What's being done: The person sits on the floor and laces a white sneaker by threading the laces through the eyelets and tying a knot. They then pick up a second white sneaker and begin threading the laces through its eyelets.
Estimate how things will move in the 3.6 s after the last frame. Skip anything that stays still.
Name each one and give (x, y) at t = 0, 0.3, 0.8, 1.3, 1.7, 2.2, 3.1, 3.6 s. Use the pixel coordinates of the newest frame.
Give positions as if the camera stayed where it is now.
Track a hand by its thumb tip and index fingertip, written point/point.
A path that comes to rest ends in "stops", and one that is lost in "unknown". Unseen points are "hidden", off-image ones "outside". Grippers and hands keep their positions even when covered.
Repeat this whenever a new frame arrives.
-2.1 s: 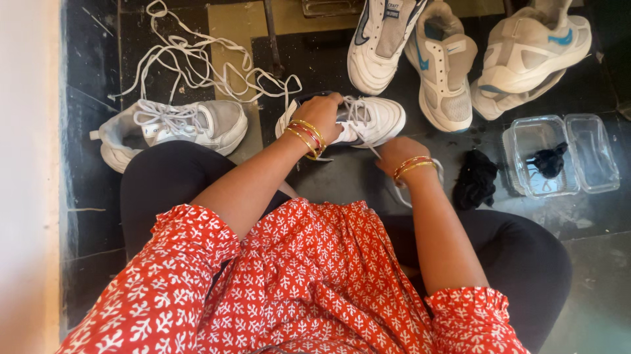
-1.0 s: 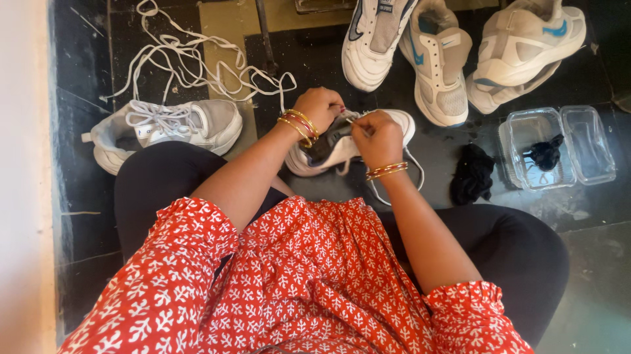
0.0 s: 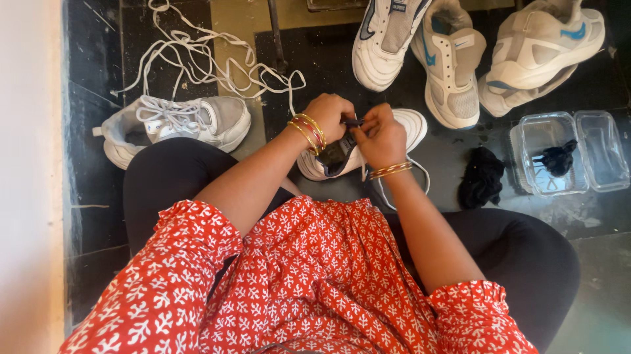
white sneaker with navy trim: (355, 146) (353, 159) (360, 153) (358, 155) (359, 153) (356, 154) (358, 147) (359, 146)
white shoelace: (359, 125) (365, 156) (369, 140) (364, 142) (367, 134) (363, 134) (364, 145) (365, 144)
right hand: (357, 130)/(368, 120) (368, 127)/(366, 127) (501, 96)/(490, 98) (387, 116)/(388, 107) (476, 96)/(472, 93) (377, 126)/(379, 106) (368, 134)/(365, 129) (361, 135)/(359, 129)

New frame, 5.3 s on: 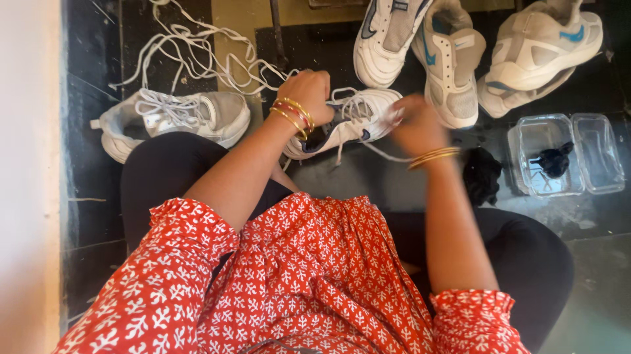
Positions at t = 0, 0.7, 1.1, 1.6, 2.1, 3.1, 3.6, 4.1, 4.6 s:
white sneaker with navy trim: (345, 123) (346, 122) (344, 123) (354, 138) (352, 140) (357, 141) (361, 141) (357, 143) (373, 141)
white shoelace: (355, 114) (355, 125) (354, 117) (358, 122) (358, 127) (368, 113) (382, 123) (361, 127) (386, 122)
left hand: (325, 112)/(323, 98) (323, 102)/(317, 99) (326, 101)/(325, 95) (341, 111)/(343, 109) (347, 119)/(345, 115) (341, 129)/(346, 117) (328, 130)/(336, 122) (338, 130)/(342, 125) (352, 134)/(353, 128)
right hand: (386, 123)/(396, 114) (389, 174)/(398, 168) (407, 120)/(402, 109) (355, 125)/(359, 123) (352, 129)/(357, 128) (364, 113)/(365, 113) (573, 97)/(566, 98) (368, 127)/(376, 120) (413, 99)/(417, 104)

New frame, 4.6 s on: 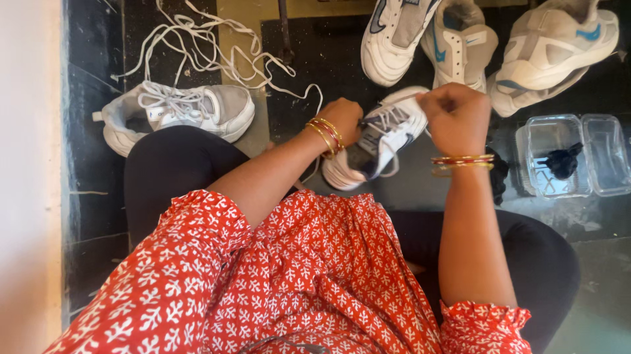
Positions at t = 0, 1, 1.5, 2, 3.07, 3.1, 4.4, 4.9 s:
white sneaker with navy trim: (377, 138) (380, 138) (381, 139) (387, 147) (409, 147) stops
white shoelace: (390, 118) (389, 122) (389, 125) (394, 136) (396, 134) (394, 131) (398, 130) (379, 135)
left hand: (356, 130)/(357, 124) (369, 134)/(359, 128) (357, 126)/(342, 126) (369, 158)/(361, 129) (391, 175)/(375, 167) (391, 176)/(375, 168) (395, 129)/(400, 125) (389, 143)/(377, 152)
right hand: (419, 95)/(424, 100) (409, 152)/(415, 163) (429, 147)/(433, 159) (417, 166)/(425, 156) (416, 140)/(410, 142) (412, 137)/(404, 138) (397, 140)/(397, 137) (384, 164)/(380, 159)

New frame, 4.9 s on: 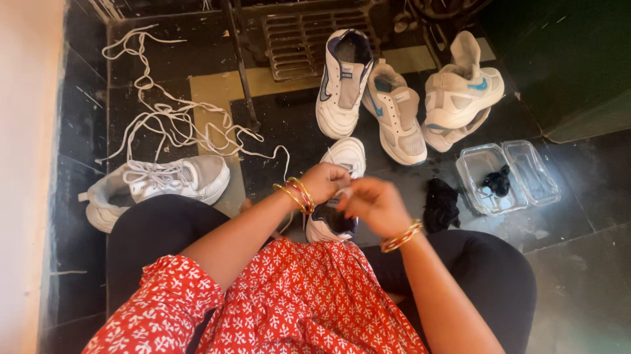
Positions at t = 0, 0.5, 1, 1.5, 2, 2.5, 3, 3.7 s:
white shoelace: (345, 177) (359, 179) (351, 177) (375, 203) (361, 190) (356, 182) (349, 171) (355, 174)
left hand: (354, 183)/(345, 192) (350, 185)/(339, 187) (347, 180)/(334, 180) (368, 207)/(357, 203) (356, 193)/(345, 190) (351, 175)/(343, 180) (348, 177)/(343, 182) (350, 170)/(344, 183)
right hand: (350, 202)/(346, 197) (407, 177)/(419, 175) (473, 129)/(480, 105) (502, 6)/outside (530, 16)/outside (398, 170)/(393, 166) (357, 183)/(356, 178) (380, 160)/(371, 155)

